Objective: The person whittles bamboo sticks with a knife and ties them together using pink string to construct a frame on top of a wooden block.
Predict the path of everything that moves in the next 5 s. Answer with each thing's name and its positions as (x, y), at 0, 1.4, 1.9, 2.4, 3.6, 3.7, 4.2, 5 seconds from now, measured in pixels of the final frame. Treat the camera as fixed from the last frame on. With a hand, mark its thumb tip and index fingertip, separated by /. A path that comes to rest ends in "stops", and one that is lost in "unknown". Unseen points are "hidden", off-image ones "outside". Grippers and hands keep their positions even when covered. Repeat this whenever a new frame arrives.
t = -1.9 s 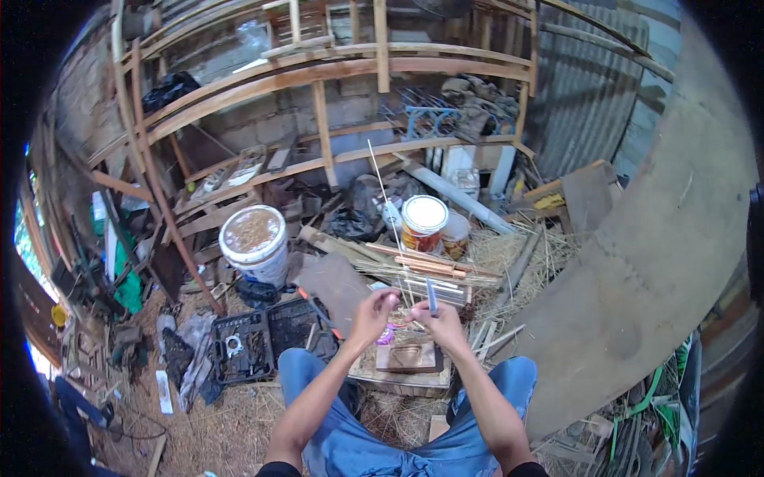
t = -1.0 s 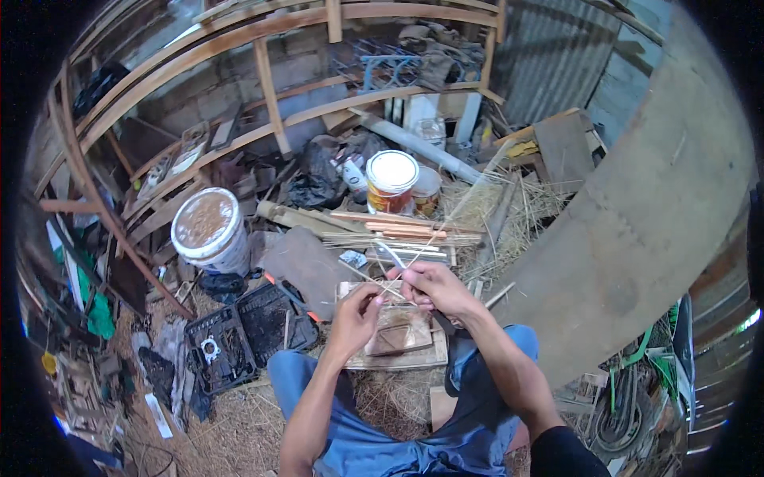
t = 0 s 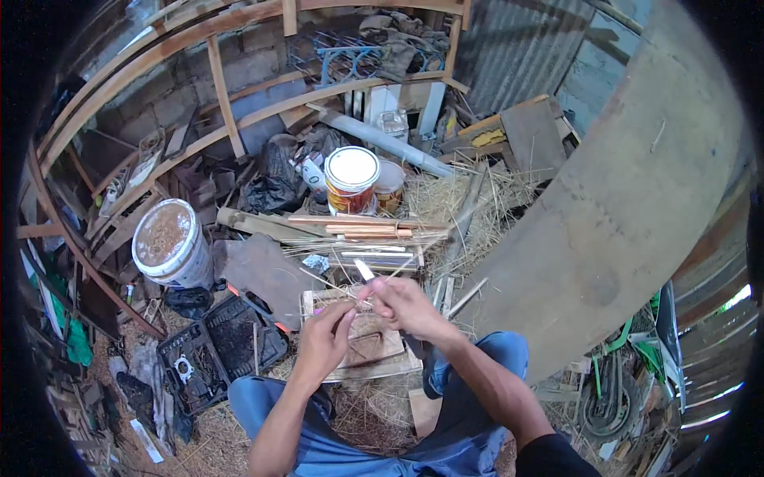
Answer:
knife with dark handle: (382, 296) (404, 287) (416, 278) (440, 276) (460, 249) (476, 248) (444, 273) (425, 292)
long thin bamboo stick: (361, 299) (420, 243) (406, 275) (407, 281) (383, 281) (384, 283) (389, 274) (391, 284)
left hand: (354, 308)/(356, 301) (351, 310)/(354, 299) (334, 317)/(338, 311) (334, 324)/(339, 319) (306, 316)/(307, 314) (305, 318)/(305, 316) (314, 313)/(315, 310) (342, 322)/(347, 310)
right hand: (380, 278)/(365, 283) (396, 268)/(379, 273) (404, 258)/(391, 271) (424, 255)/(415, 266) (457, 229)/(442, 242) (468, 225)/(454, 237) (443, 236)/(445, 225) (408, 261)/(399, 273)

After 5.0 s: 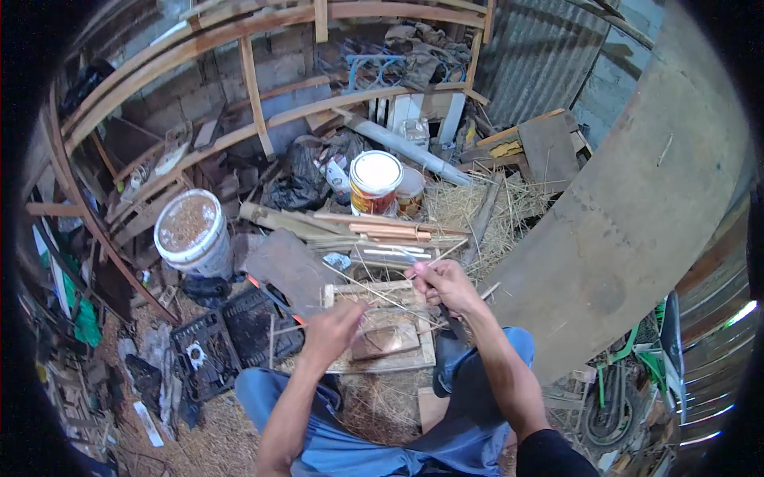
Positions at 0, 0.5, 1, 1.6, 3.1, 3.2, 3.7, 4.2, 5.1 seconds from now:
knife with dark handle: (434, 290) (501, 249) (431, 286) (390, 308) (398, 298) (398, 301) (406, 280) (439, 274) (491, 270)
long thin bamboo stick: (403, 281) (395, 289) (385, 285) (357, 290) (335, 241) (340, 235) (336, 213) (436, 242) (413, 285)
left hand: (356, 316)/(362, 304) (356, 315)/(359, 305) (369, 290)/(375, 286) (351, 303)/(352, 297) (369, 281)/(369, 275) (368, 276)/(371, 271) (337, 271)/(340, 267) (375, 302)/(375, 300) (336, 329)/(336, 325)
right hand: (420, 260)/(411, 271) (487, 238)/(477, 240) (422, 254)/(406, 264) (389, 277)/(378, 280) (386, 298)/(388, 298) (385, 301)/(388, 304) (405, 275)/(403, 257) (433, 246)/(415, 249) (485, 230)/(471, 237)

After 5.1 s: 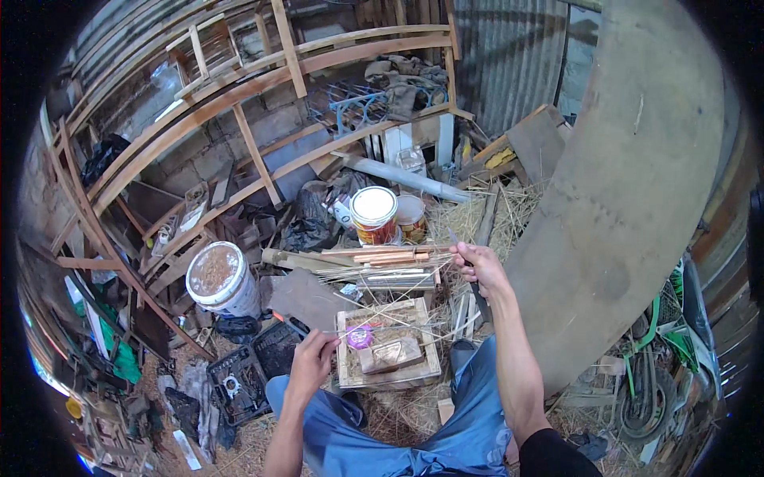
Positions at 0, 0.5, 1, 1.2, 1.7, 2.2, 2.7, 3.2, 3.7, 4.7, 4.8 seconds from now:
knife with dark handle: (473, 277) (439, 265) (396, 302) (390, 305) (395, 296) (417, 283) (394, 313) (436, 280) (392, 317) (455, 274) (464, 273)
long thin bamboo stick: (396, 298) (361, 318) (342, 279) (341, 273) (344, 264) (413, 263) (407, 271) (412, 279) (412, 271) (410, 294) (410, 293)
left hand: (334, 340)/(334, 336) (309, 316)/(308, 312) (342, 305)/(339, 297) (368, 307)/(372, 305) (351, 300)/(355, 297) (364, 316)/(365, 314) (370, 323)/(376, 328) (363, 328)/(368, 332) (374, 321)/(381, 323) (355, 340)/(359, 340) (350, 343)/(354, 344)
right hand: (460, 240)/(450, 249) (430, 258)/(431, 252) (382, 309)/(385, 313) (373, 311)/(375, 314) (385, 288)/(380, 283) (406, 265)/(397, 273) (386, 298)/(382, 308) (421, 261)/(414, 272) (381, 307)/(386, 321) (441, 253)/(436, 264) (452, 246)/(448, 257)

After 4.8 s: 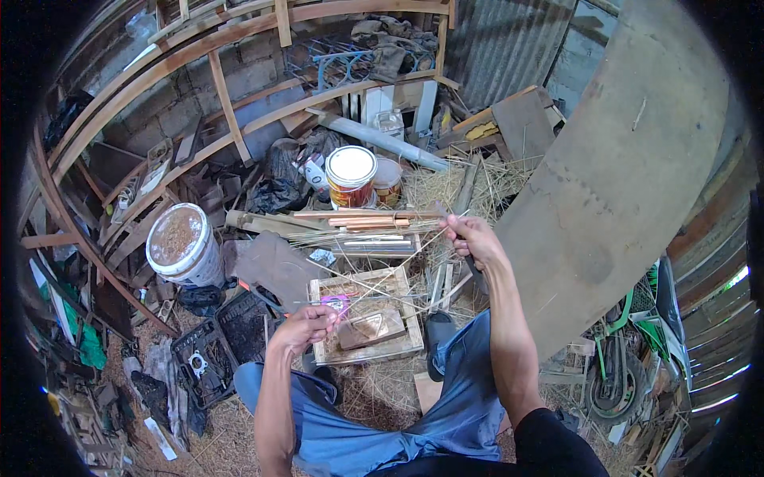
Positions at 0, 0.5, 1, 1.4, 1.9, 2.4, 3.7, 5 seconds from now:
knife with dark handle: (461, 243) (453, 235) (405, 274) (387, 286) (450, 247) (400, 272) (388, 273) (445, 243)
long thin bamboo stick: (402, 262) (381, 256) (343, 282) (333, 291) (318, 285) (337, 296) (334, 289) (327, 287)
left hand: (334, 317)/(337, 318) (314, 314)/(317, 317) (357, 275)/(356, 273) (359, 272)/(359, 266) (325, 279)/(324, 277) (360, 280)/(359, 277) (366, 270)/(368, 266) (338, 280)/(338, 277)
right hand: (450, 214)/(443, 225) (451, 204)/(433, 213) (391, 244)/(388, 251) (375, 255)/(362, 256) (439, 223)/(428, 221) (393, 248)/(384, 258) (378, 257)/(369, 263) (438, 216)/(422, 222)

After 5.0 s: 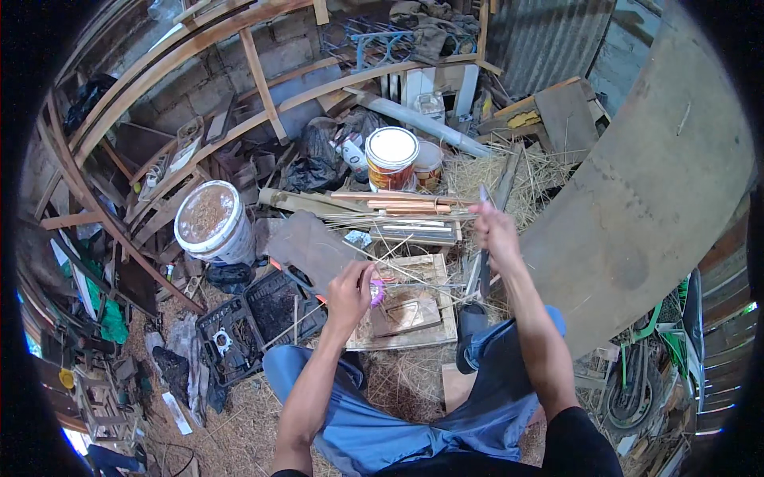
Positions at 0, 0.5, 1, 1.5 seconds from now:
knife with dark handle: (486, 234) (431, 257) (414, 270) (429, 253)
long thin bamboo stick: (362, 273) (349, 294) (361, 281) (353, 292)
left hand: (373, 267)/(374, 263) (393, 272)/(394, 266) (382, 266)/(382, 263) (388, 275)/(388, 271)
right hand: (481, 205)/(464, 210) (423, 238)/(414, 248) (410, 250)/(402, 249) (422, 235)/(414, 247)

